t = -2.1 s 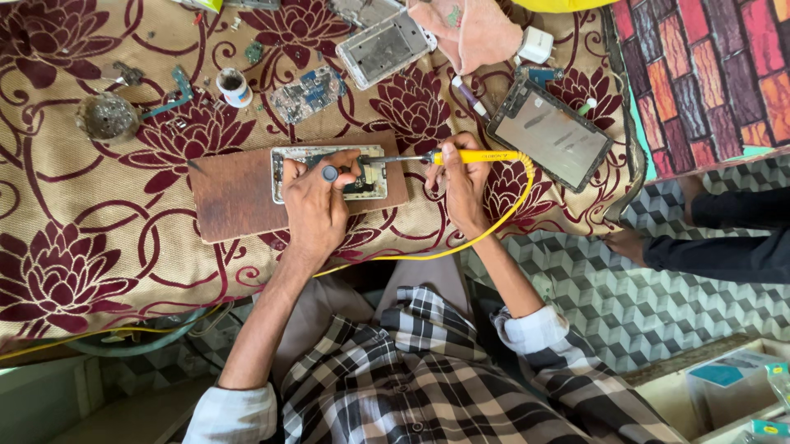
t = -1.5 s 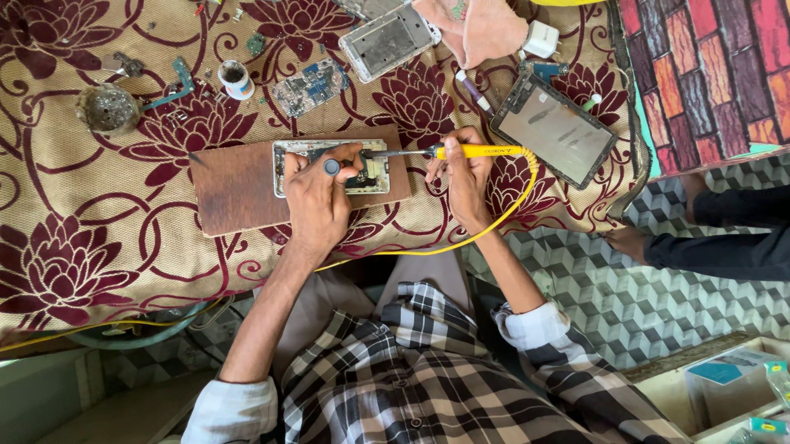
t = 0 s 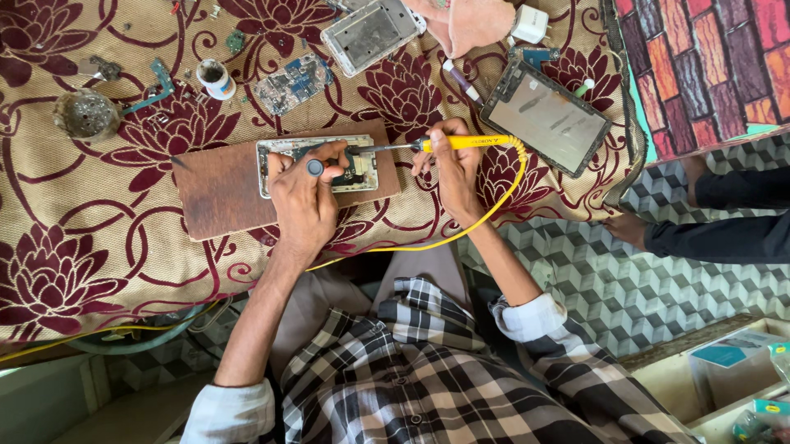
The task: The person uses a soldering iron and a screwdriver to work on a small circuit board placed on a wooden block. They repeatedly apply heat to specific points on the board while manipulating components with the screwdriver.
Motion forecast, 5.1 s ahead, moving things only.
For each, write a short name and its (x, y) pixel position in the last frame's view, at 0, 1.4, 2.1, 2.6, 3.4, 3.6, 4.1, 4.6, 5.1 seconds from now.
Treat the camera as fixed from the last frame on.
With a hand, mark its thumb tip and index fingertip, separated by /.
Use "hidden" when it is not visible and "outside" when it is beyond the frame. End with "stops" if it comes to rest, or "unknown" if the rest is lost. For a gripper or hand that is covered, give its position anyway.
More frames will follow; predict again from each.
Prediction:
orange and black screwdriver: (321, 165) (324, 165) (324, 166) (323, 165) (322, 160) (322, 159) (319, 159) (317, 160) (260, 165)
left hand: (333, 160)/(340, 144) (332, 161)/(341, 146) (332, 163)/(341, 150) (331, 161)/(340, 146) (328, 162)/(337, 147) (331, 159)/(336, 147) (328, 157)/(335, 143) (326, 158)/(336, 155) (272, 171)/(289, 165)
right hand: (439, 133)/(427, 138) (437, 131)/(427, 136) (441, 133)/(430, 137) (438, 139)/(437, 125) (453, 125)/(450, 139) (442, 130)/(432, 142) (434, 134)/(425, 144) (439, 131)/(434, 144) (448, 128)/(440, 134)

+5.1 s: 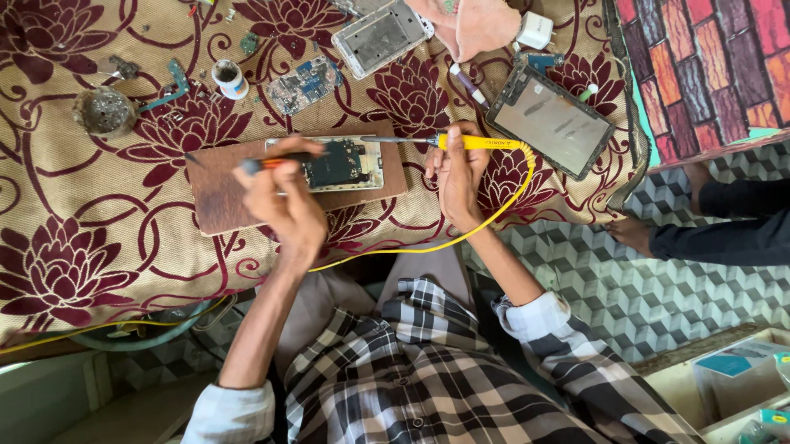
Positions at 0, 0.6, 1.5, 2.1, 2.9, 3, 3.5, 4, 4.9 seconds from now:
yellow soldering iron: (457, 142) (454, 139) (426, 155) (432, 158) (424, 166) (422, 167) (412, 161) (390, 162) (394, 184)
orange and black screwdriver: (274, 163) (230, 170) (253, 169) (260, 180) (268, 177) (267, 175) (275, 177) stops
opened white phone with blue circuit board: (325, 164) (325, 164) (332, 164) (337, 169) stops
left hand: (286, 168)/(302, 163) (230, 172)/(251, 171) (257, 168)/(269, 172) (263, 178)/(278, 176) (272, 174)/(287, 165) (272, 174)/(286, 166) (286, 176)/(295, 172) stops
right hand: (455, 131)/(446, 137) (456, 127)/(448, 133) (414, 160)/(414, 151) (429, 158)/(424, 151) (417, 161)/(414, 161) (416, 161)/(413, 162) (393, 155)/(398, 158) (363, 150)/(384, 174) (363, 167)/(384, 184)

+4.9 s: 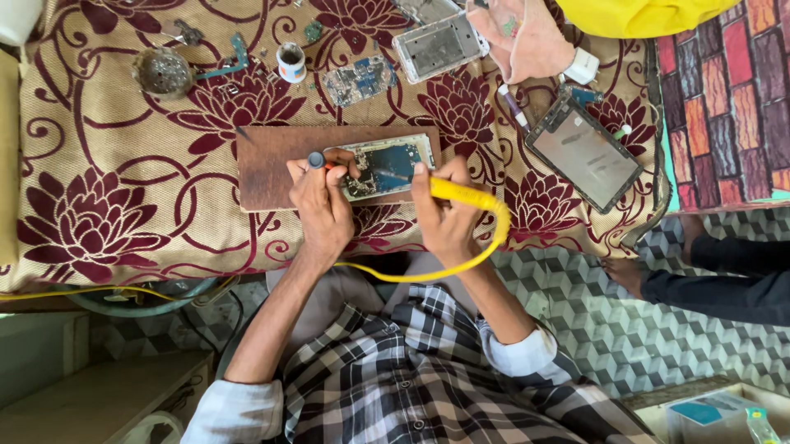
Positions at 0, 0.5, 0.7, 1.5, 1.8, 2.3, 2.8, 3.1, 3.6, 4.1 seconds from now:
yellow soldering iron: (442, 187) (441, 183) (443, 188) (436, 183) (450, 174) (446, 163) (449, 133) (452, 145) (503, 160) (526, 159)
orange and black screwdriver: (327, 164) (321, 162) (323, 161) (321, 159) (321, 157) (320, 155) (316, 156) (315, 155) (303, 152) (343, 130)
opened white phone with blue circuit board: (381, 166) (382, 164) (383, 165) (381, 168) (378, 162) (372, 153) (372, 153) (370, 151) (360, 153) (359, 146)
left hand: (334, 163)/(346, 159) (326, 161)/(343, 163) (332, 162)/(343, 162) (323, 175)/(332, 156) (324, 174)/(339, 162) (323, 174)/(337, 161) (321, 175)/(334, 160) (317, 175)/(332, 162) (306, 174)/(322, 156) (348, 135)/(366, 131)
right hand: (415, 166)/(430, 186) (423, 167)/(439, 192) (424, 165)/(442, 196) (410, 170)/(435, 185) (423, 147)/(438, 181) (435, 144)/(442, 164) (434, 120)/(430, 150) (440, 135)/(436, 163) (507, 137)/(497, 171) (538, 153)/(529, 170)

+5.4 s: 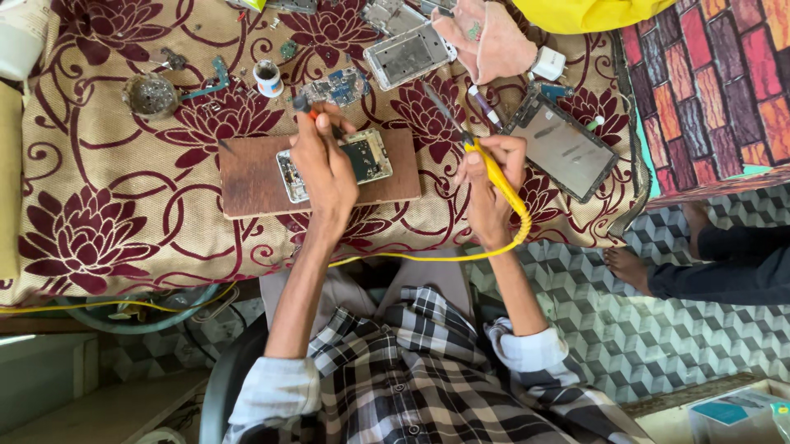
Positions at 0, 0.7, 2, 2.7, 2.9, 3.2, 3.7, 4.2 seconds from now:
yellow soldering iron: (481, 155) (472, 131) (468, 160) (461, 159) stops
orange and black screwdriver: (314, 115) (335, 121) (332, 133) (335, 137) (336, 137) stops
left hand: (318, 113)/(334, 111) (341, 120)/(354, 123) (336, 137)/(350, 132) (336, 136)/(350, 133) (337, 136)/(352, 132) (341, 136)/(354, 134) stops
right hand: (475, 153)/(482, 146) (474, 135)/(472, 120) (467, 152)/(460, 153) (460, 150)/(453, 151) (458, 150)/(451, 149) (458, 149)/(451, 149) (457, 146)/(451, 148) (455, 144)/(458, 161)

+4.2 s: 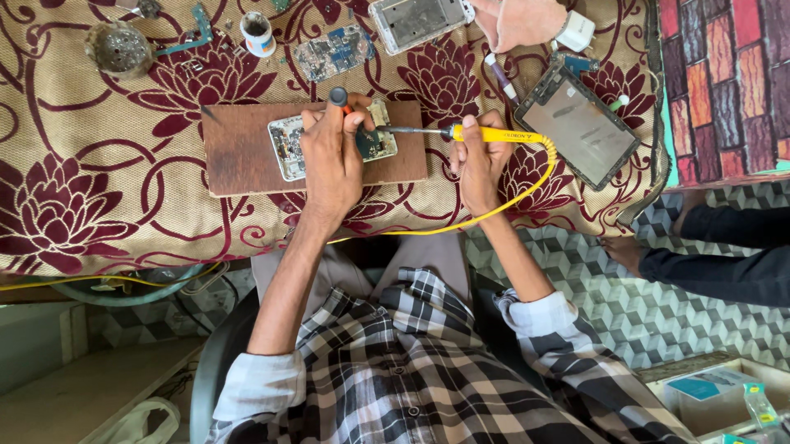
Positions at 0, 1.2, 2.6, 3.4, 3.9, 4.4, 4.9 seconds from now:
yellow soldering iron: (472, 133) (488, 125) (471, 135) (463, 148) stops
orange and black screwdriver: (347, 109) (339, 104) (328, 102) (337, 103) stops
left hand: (350, 108)/(364, 102) (348, 104)/(359, 109) (332, 123)/(299, 48) (335, 117)/(320, 55) (339, 112)/(332, 63) (340, 107)/(330, 61) (346, 104)/(329, 63)
right hand: (469, 120)/(471, 140) (490, 116)/(490, 127) (465, 133)/(466, 124) (453, 147)/(457, 139) stops

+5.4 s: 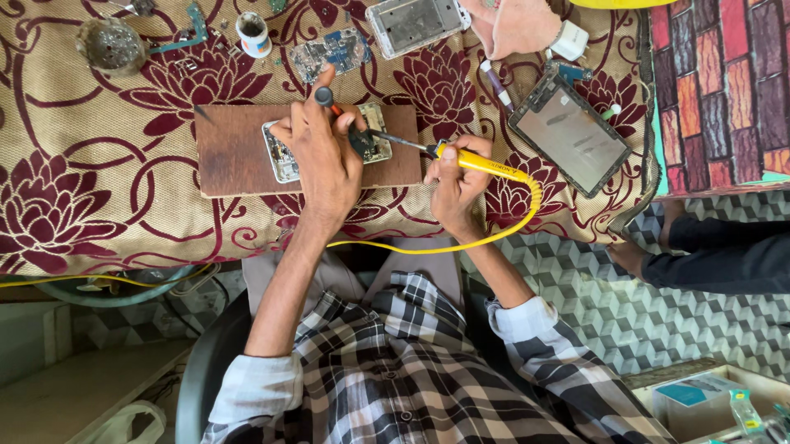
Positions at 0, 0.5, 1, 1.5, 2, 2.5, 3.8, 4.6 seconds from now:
yellow soldering iron: (459, 157) (455, 154) (459, 157) (460, 158) (461, 162) (511, 122) (471, 162) (421, 145)
orange and black screwdriver: (336, 110) (337, 110) (341, 110) (342, 111) (342, 110) (354, 102) (252, 97) (270, 110)
opened white phone with blue circuit board: (327, 143) (327, 143) (327, 143) (327, 143) (327, 143) (327, 143) (327, 143) (345, 136)
left hand: (341, 107)/(327, 66) (340, 108)/(328, 66) (347, 108)/(332, 68) (348, 110)/(335, 68) (341, 114)/(338, 74) (346, 117)/(363, 65) (233, 93)/(240, 70) (266, 135)/(276, 106)
right hand: (450, 150)/(453, 145) (445, 148)/(449, 143) (451, 149)/(454, 146) (450, 150)/(455, 146) (454, 155)/(456, 151) (527, 110)/(505, 121) (475, 166)/(469, 153) (414, 142)/(420, 135)

